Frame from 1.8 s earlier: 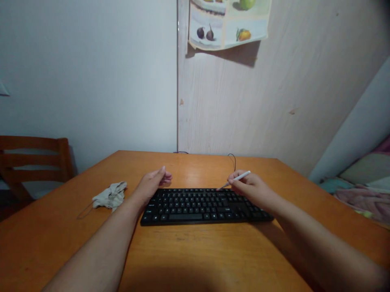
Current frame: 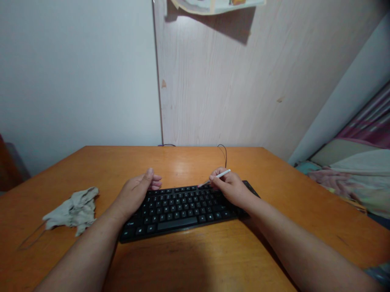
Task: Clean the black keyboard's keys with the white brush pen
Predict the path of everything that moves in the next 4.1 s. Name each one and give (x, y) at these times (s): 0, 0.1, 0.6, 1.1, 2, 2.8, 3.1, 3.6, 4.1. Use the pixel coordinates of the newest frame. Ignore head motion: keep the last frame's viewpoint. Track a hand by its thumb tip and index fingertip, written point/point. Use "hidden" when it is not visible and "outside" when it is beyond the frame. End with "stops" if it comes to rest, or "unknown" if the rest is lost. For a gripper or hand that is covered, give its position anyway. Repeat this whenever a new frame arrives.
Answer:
white brush pen: (214, 178) (220, 175) (227, 173) (223, 179) (224, 175) (221, 187) (221, 183) (214, 185) (220, 190)
right hand: (211, 176)/(214, 182) (215, 174)/(218, 180) (220, 174)/(224, 180) (215, 178)/(222, 186) (216, 175)/(221, 182) (214, 186)/(218, 193) (214, 184)/(218, 191) (208, 187)/(209, 193) (212, 190)/(216, 198)

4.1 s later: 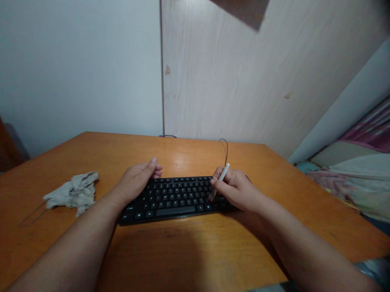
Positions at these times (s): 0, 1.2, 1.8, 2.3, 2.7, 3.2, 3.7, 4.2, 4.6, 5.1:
white brush pen: (219, 182) (220, 181) (231, 177) (215, 187) (217, 187) (220, 186) (225, 189) (222, 184) (214, 176) (216, 182)
right hand: (211, 181)/(214, 189) (216, 187)/(216, 188) (228, 181)/(229, 185) (211, 194)/(210, 196) (214, 191)/(214, 194) (215, 190)/(216, 191) (221, 195)/(222, 195) (216, 187)/(219, 191) (207, 178)/(208, 180) (210, 180)/(212, 184)

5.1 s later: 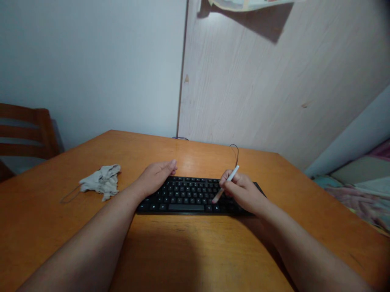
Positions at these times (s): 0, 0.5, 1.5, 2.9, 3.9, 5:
white brush pen: (226, 184) (221, 178) (219, 190) (218, 187) (214, 191) (190, 183)
left hand: (175, 162)/(177, 173) (175, 163)/(177, 173) (176, 163)/(178, 173) (176, 163)/(178, 173) (174, 158)/(177, 170) (159, 150)/(170, 165)
right hand: (220, 182)/(222, 186) (215, 179)/(214, 182) (215, 192)/(215, 199) (211, 187)/(210, 195) (208, 191)/(207, 198) (181, 182)/(184, 189)

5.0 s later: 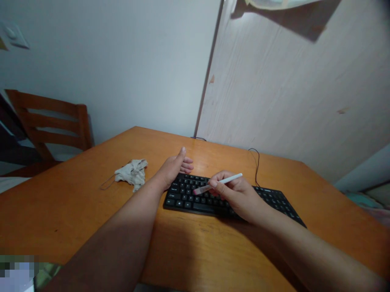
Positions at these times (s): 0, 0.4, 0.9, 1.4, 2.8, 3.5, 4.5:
white brush pen: (218, 183) (192, 182) (203, 184) (234, 181) (219, 181) (243, 182) (228, 174)
right hand: (211, 181)/(211, 188) (184, 182)/(188, 188) (196, 186)/(199, 190) (223, 183)/(226, 189) (213, 181)/(215, 186) (239, 185)/(241, 189) (223, 175)/(224, 180)

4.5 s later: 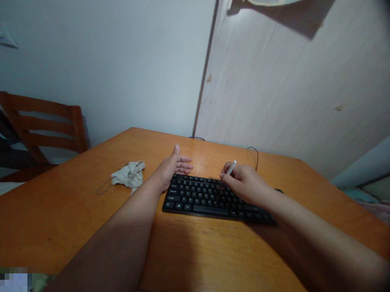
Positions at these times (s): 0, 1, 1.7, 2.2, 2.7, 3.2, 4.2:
white brush pen: (227, 174) (186, 169) (213, 176) (244, 179) (259, 173) (231, 171) (189, 165)
left hand: (178, 145)/(191, 163) (167, 142)/(188, 157) (170, 142)/(188, 158) (172, 142)/(188, 159) (171, 142)/(188, 159) (171, 142)/(188, 158) (167, 142)/(187, 157)
right hand: (222, 176)/(224, 181) (179, 171)/(182, 176) (207, 177)/(210, 180) (237, 180)/(240, 183) (255, 175)/(254, 178) (226, 175)/(227, 179) (182, 168)/(182, 174)

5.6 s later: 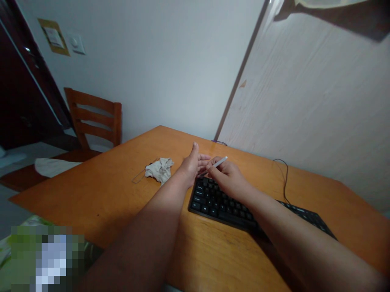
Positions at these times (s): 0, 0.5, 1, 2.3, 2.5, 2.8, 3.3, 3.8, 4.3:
white brush pen: (213, 166) (208, 170) (203, 178) (211, 188) (208, 185) (215, 189) (229, 188) (250, 198) (281, 208)
right hand: (207, 168)/(207, 174) (205, 173)/(206, 177) (200, 183)/(199, 189) (206, 192)/(207, 198) (201, 187)/(204, 195) (208, 191)/(210, 198) (221, 187)/(224, 197) (242, 198)/(244, 206) (272, 206)/(275, 215)

